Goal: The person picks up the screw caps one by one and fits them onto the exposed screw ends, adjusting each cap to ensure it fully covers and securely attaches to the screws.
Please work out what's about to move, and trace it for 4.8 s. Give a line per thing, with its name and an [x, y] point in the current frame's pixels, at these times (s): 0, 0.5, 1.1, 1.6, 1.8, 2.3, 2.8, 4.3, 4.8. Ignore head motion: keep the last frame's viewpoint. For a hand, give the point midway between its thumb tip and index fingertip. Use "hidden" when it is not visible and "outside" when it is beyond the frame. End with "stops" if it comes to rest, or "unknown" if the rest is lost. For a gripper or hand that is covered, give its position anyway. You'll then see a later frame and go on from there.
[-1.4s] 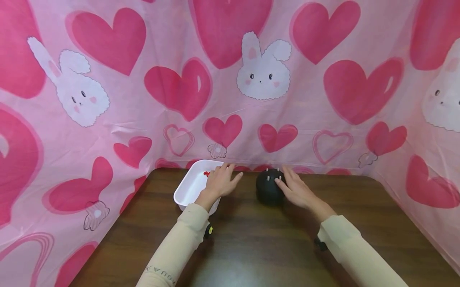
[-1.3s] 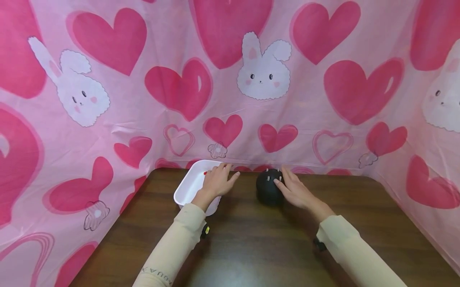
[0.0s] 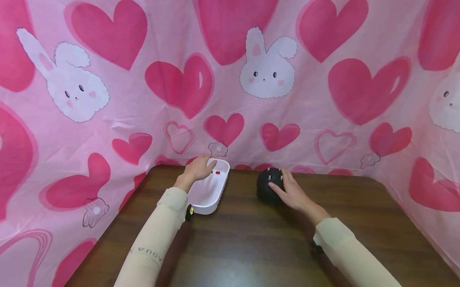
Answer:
small red screw cap: [208, 174] [208, 174] hidden hidden hidden hidden hidden hidden [218, 177]
left hand: [213, 159] [213, 164] [215, 168] [210, 173] [210, 174] [210, 174] [210, 175] [212, 177] [219, 177]

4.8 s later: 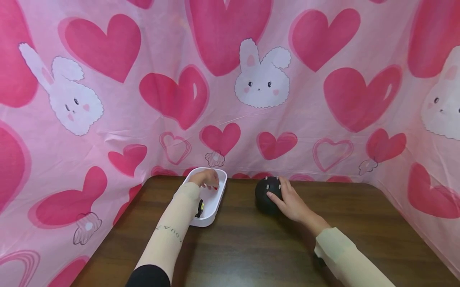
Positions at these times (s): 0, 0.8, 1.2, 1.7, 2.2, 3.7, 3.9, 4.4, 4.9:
small red screw cap: [215, 188] [219, 176] [222, 176] [229, 177] [244, 174] [276, 175] [277, 176] [278, 177] hidden
left hand: [216, 188] [219, 174] [222, 174] [229, 176] [245, 173] [277, 172] [278, 172] [280, 173] [280, 175]

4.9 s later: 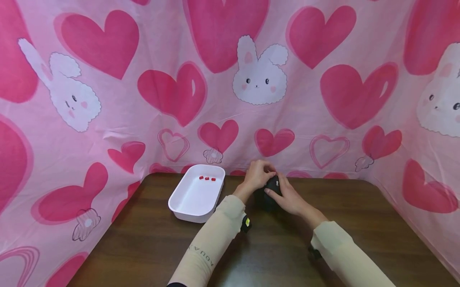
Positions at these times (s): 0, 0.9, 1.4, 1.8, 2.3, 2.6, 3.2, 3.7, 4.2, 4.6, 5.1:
left hand: [277, 172] [277, 172] [273, 171] [265, 168] [250, 168] [237, 166] [219, 166] [214, 170] [212, 178] [215, 181] [214, 183]

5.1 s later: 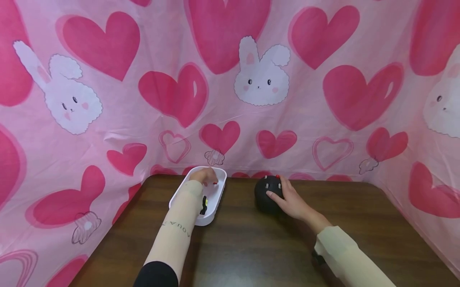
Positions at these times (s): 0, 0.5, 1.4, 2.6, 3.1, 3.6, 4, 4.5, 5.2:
small red screw cap: hidden hidden hidden hidden [216, 185] [216, 181] [219, 178] [227, 172] [240, 171]
left hand: [215, 185] [213, 185] [215, 187] [219, 191] [218, 185] [217, 182] [220, 178] [227, 173] [241, 173]

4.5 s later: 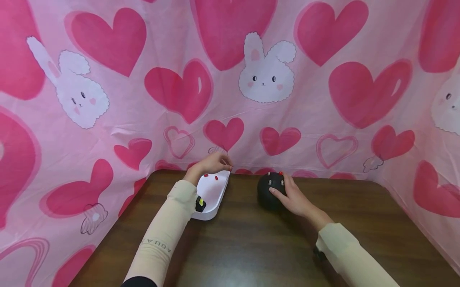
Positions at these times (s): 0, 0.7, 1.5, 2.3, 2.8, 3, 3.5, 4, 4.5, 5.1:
small red screw cap: [231, 168] [244, 167] [257, 168] [270, 171] [275, 172] [277, 174] [282, 177] [284, 180] stops
left hand: [231, 169] [245, 169] [258, 171] [271, 172] [276, 173] [278, 174] [283, 175] [286, 178] [285, 182] [283, 182]

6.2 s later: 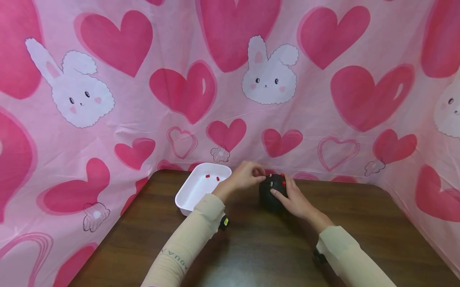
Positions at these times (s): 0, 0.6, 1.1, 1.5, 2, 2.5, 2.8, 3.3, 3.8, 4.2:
small red screw cap: [218, 179] [218, 179] [218, 179] [218, 179] [218, 179] [218, 179] [218, 180] [218, 182] [218, 183] [219, 188]
left hand: [266, 177] [252, 177] [239, 173] [232, 171] [226, 173] [223, 178] [221, 181] [220, 181] [220, 186] [222, 190]

